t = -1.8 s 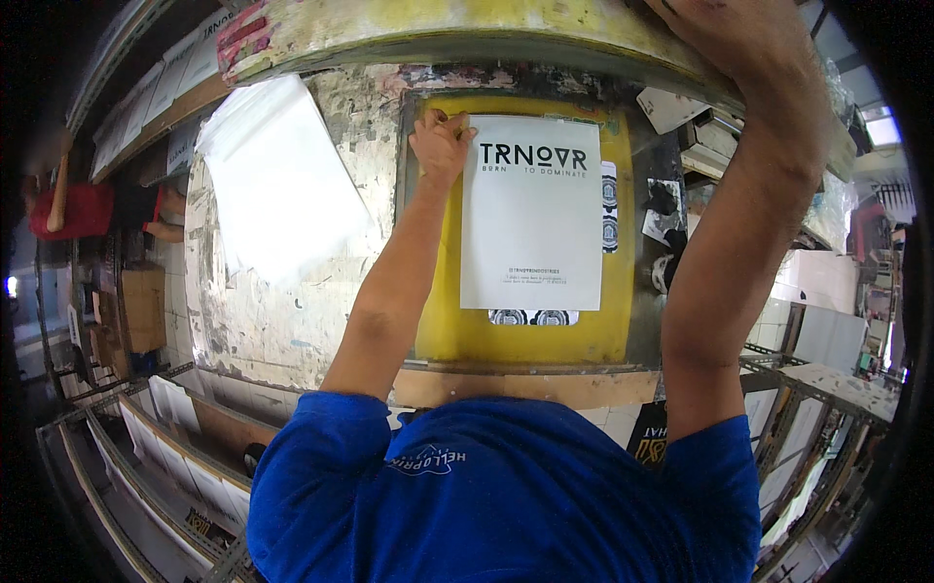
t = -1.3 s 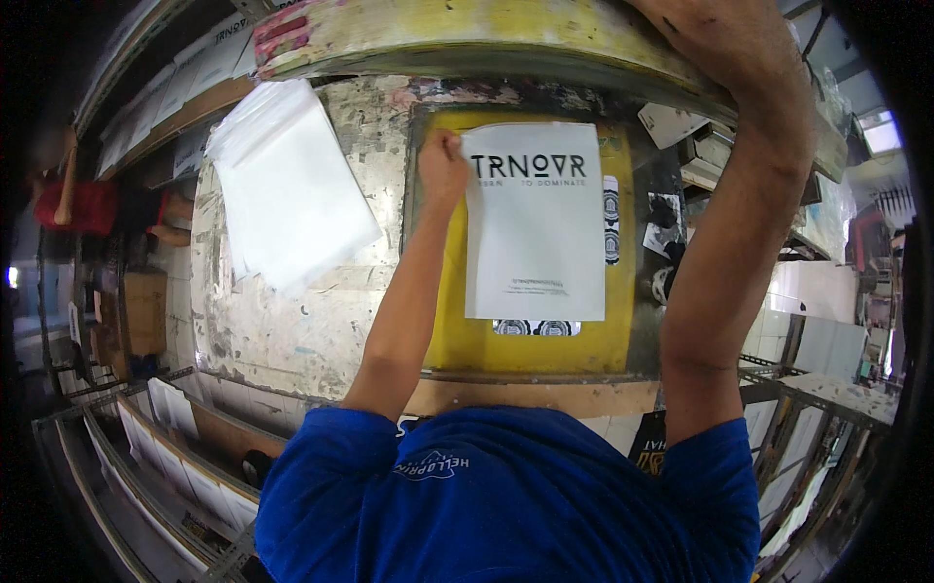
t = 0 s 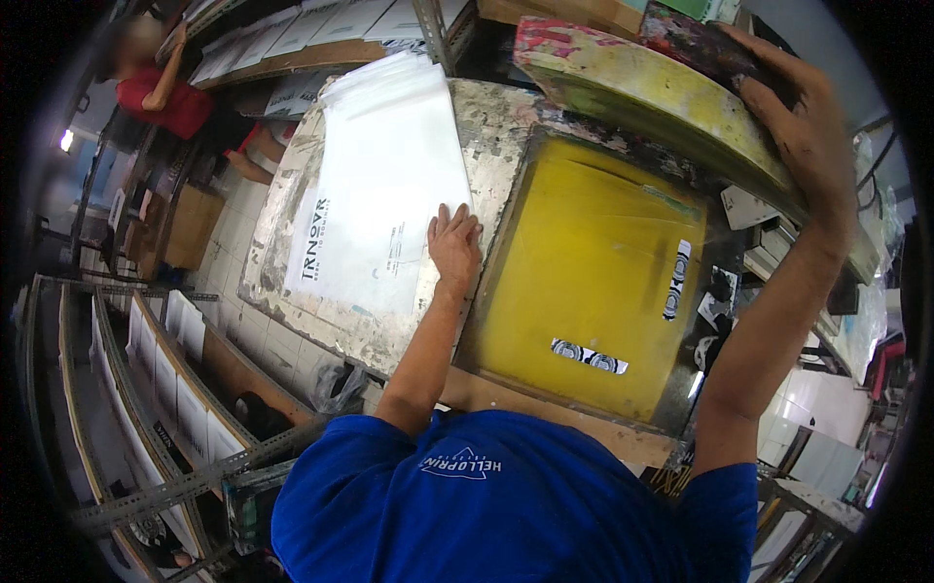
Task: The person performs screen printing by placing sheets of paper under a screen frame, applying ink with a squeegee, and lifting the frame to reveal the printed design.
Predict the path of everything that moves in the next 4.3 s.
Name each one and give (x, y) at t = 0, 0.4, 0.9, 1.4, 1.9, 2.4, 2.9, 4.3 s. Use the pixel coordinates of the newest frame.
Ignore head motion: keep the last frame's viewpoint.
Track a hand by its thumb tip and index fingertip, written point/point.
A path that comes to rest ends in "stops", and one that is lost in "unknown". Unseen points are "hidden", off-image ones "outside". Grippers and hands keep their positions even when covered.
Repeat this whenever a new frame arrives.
paint-stained screen printing frame: (671, 114) (674, 111) (702, 123) (710, 135) (696, 134) (624, 250) stops
ink-stained red squeegee: (708, 51) (707, 48) hidden hidden hidden (625, 317) (608, 297) (626, 303)
white sheet: (401, 168) (488, 220) (604, 246) (611, 266) (614, 266) hidden hidden hidden
left hand: (478, 226)/(474, 216) (542, 271)/(540, 249) (601, 316)/(617, 290) (602, 339)/(621, 314) (610, 333)/(624, 296) (519, 343)/(497, 295) (507, 353)/(489, 313) (510, 346)/(486, 304)
right hand: (747, 81)/(723, 34) (738, 81)/(724, 41) (742, 73)/(723, 28) (741, 82)/(718, 38) (725, 91)/(712, 47) (615, 327)/(617, 282) (601, 309)/(597, 264) (620, 307)/(606, 271)

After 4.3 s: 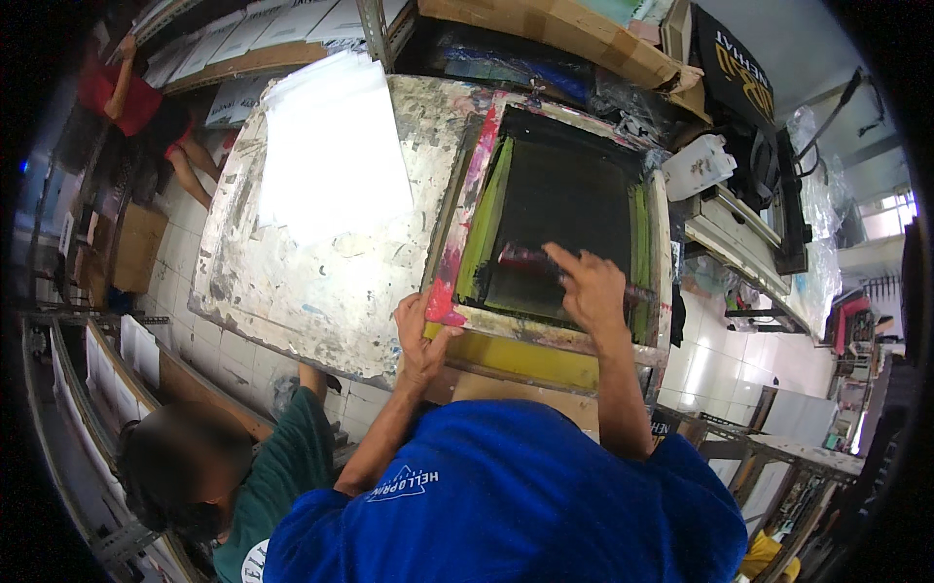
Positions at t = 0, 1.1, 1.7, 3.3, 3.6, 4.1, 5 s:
paint-stained screen printing frame: (562, 226) (662, 120) (614, 103) (619, 87) (619, 90) (622, 84) (651, 106)
ink-stained red squeegee: (572, 274) (678, 70) hidden (658, 41) (663, 44) (659, 39) hidden
white sheet: hidden (557, 244) (557, 244) (313, 243) (281, 230) (281, 230) hidden
white sheet: hidden hidden hidden hidden (343, 153) (360, 154) (554, 242)
left hand: (462, 329)/(434, 288) (453, 315)/(443, 297) (497, 163)/(493, 148) (219, 263)/(213, 264) (368, 197)/(358, 182) (397, 197)/(397, 189) (556, 300)/(566, 269)
right hand: (566, 279)/(549, 245) (641, 68)/(646, 33) (649, 77)/(662, 46) (655, 63)/(672, 27) (659, 63)/(661, 38) (653, 66)/(663, 38) (653, 56)/(658, 39)

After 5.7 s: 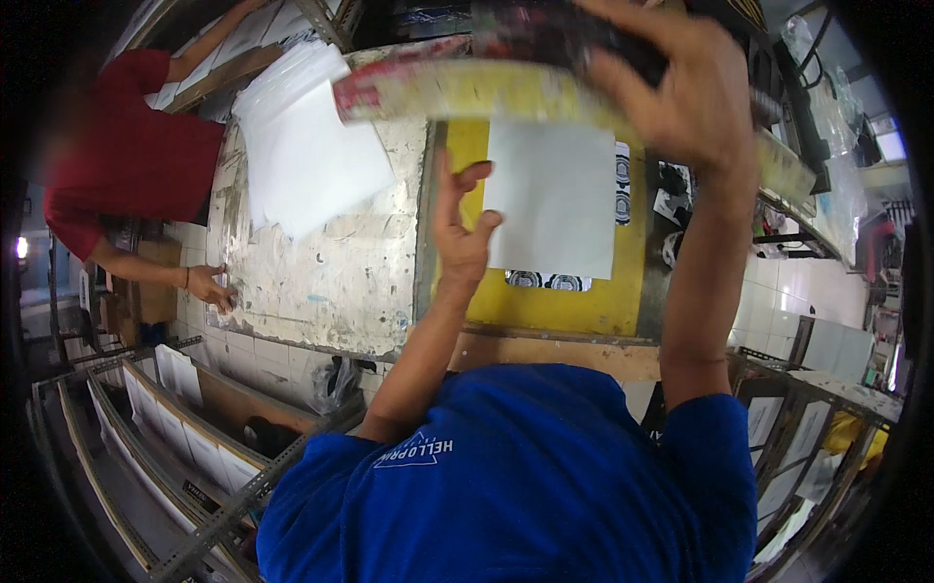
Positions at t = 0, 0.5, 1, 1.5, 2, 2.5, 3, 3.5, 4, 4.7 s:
paint-stained screen printing frame: (555, 95) (544, 172) (540, 174) (533, 171) (539, 175) (537, 137) outside outside outside (537, 11)
ink-stained red squeegee: (598, 44) (555, 259) (551, 167) (553, 70) (556, 85) (561, 187) outside outside outside outside
white sheet: (550, 201) (550, 201) (550, 201) (550, 201) (550, 201) (550, 201) (550, 201) (552, 176) (427, 176) (292, 241)
left hand: (511, 219)/(465, 159) (473, 299)/(431, 257) (468, 304)/(436, 268) (470, 307)/(435, 270) (472, 307)/(434, 271) (438, 230)/(385, 202) (471, 114)/(458, 99) (486, 105)/(482, 103) (319, 191)/(321, 191) (287, 213)/(270, 212)
right hand: (586, 71)/(574, 10) (540, 257)/(527, 224) (548, 178)/(531, 135) (543, 74)/(530, 46) (563, 97)/(554, 61) (569, 223)/(539, 150) outside outside outside outside

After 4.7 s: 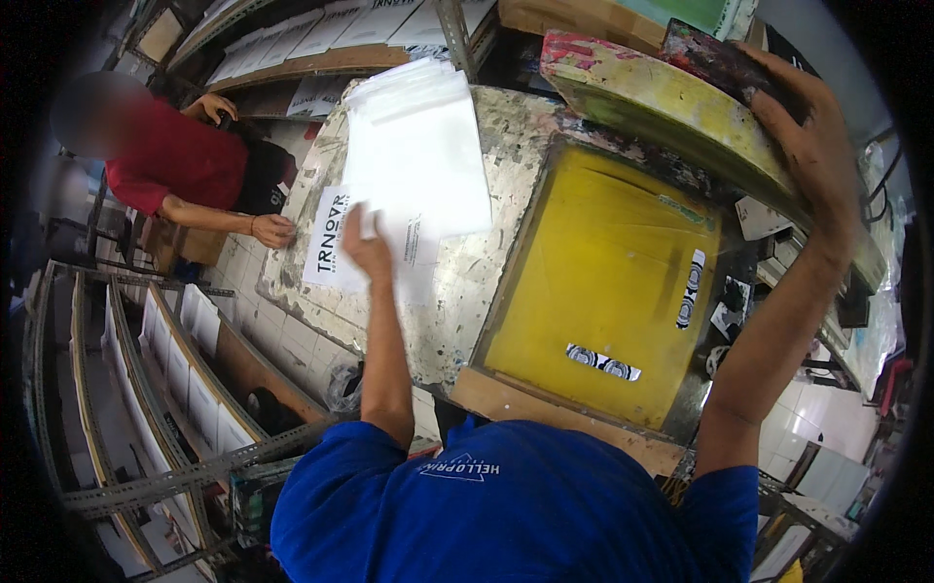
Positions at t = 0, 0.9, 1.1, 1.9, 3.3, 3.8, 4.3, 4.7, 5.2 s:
paint-stained screen printing frame: (686, 128) (688, 110) (715, 128) (718, 136) (625, 256) (623, 256) (627, 260) (641, 254) (707, 198)
ink-stained red squeegee: (730, 70) (720, 71) hidden hidden (628, 282) (651, 168) (651, 206) (642, 338) (748, 166)
white sheet: (420, 163) (550, 237) (611, 249) hidden hidden hidden hidden hidden (672, 282)
left hand: (375, 217)/(359, 210) (559, 286)/(555, 249) (605, 297)/(613, 261) unknown
right hand: (759, 97)/(745, 52) (743, 94)/(731, 55) (749, 92)/(738, 52) (741, 91)/(727, 61) (619, 295)/(618, 248) (645, 182)/(638, 144) (641, 212)/(631, 184) (631, 345)/(624, 302) (719, 192)/(732, 118)

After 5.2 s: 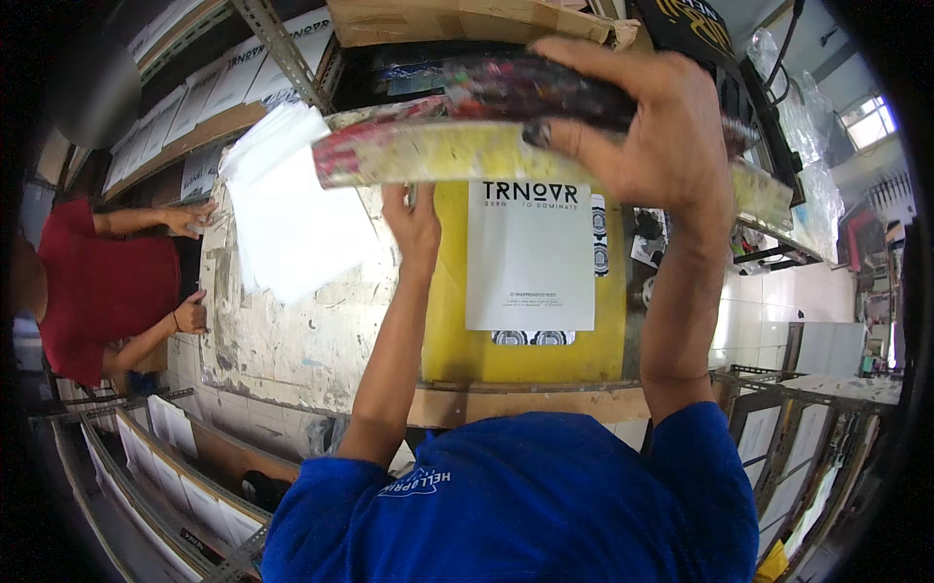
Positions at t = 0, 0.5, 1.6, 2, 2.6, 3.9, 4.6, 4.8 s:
paint-stained screen printing frame: (540, 149) (547, 89) (494, 90) (497, 85) (488, 85) (539, 96) (522, 222) (523, 231)
ink-stained red squeegee: (576, 95) (550, 27) (547, 30) (549, 23) (550, 29) (528, 50) (554, 273) (542, 304)
white sheet: (531, 251) (527, 244) (309, 290) (309, 290) (309, 290) hidden hidden hidden
white sheet: hidden hidden (253, 218) (271, 235) (361, 238) hidden (511, 338) (511, 338)
left hand: (426, 181)/(413, 167) (469, 170)/(463, 163) (239, 345)/(236, 349) (364, 236)/(348, 224) (424, 264)/(411, 244) unknown
right hand: (554, 137)/(539, 53) (539, 61)/outside (577, 52)/outside (574, 51)/outside (567, 55)/(559, 4) (527, 69)/(543, 18) (546, 284)/(537, 237) (530, 308)/(519, 275)

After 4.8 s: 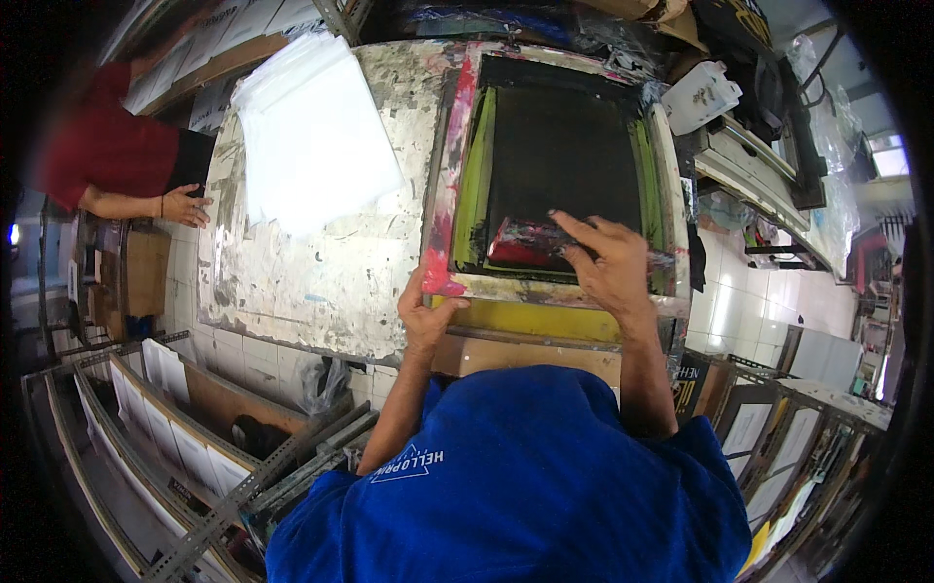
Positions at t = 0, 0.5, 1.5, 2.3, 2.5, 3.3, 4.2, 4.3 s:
paint-stained screen printing frame: (562, 175) (556, 176) (547, 178) (573, 137) (585, 126) outside (564, 4) (561, 2)
ink-stained red squeegee: (576, 249) (562, 211) (563, 68) (610, 172) (615, 72) outside outside outside
white sheet: (551, 274) (551, 274) (551, 274) (551, 274) (551, 274) (562, 190) (302, 213) (291, 218)
left hand: (468, 300)/(434, 256) (463, 304)/(441, 268) (469, 309)/(440, 271) (431, 205)/(383, 175) (404, 140)/(367, 113) (505, 109)/(501, 106) (247, 245)/(232, 256) (250, 236)/(231, 248)
right hand: (562, 252)/(556, 216) (557, 222)/(542, 175) (566, 73)/(551, 45) (607, 199)/(578, 122) (630, 100)/(606, 19) outside outside outside

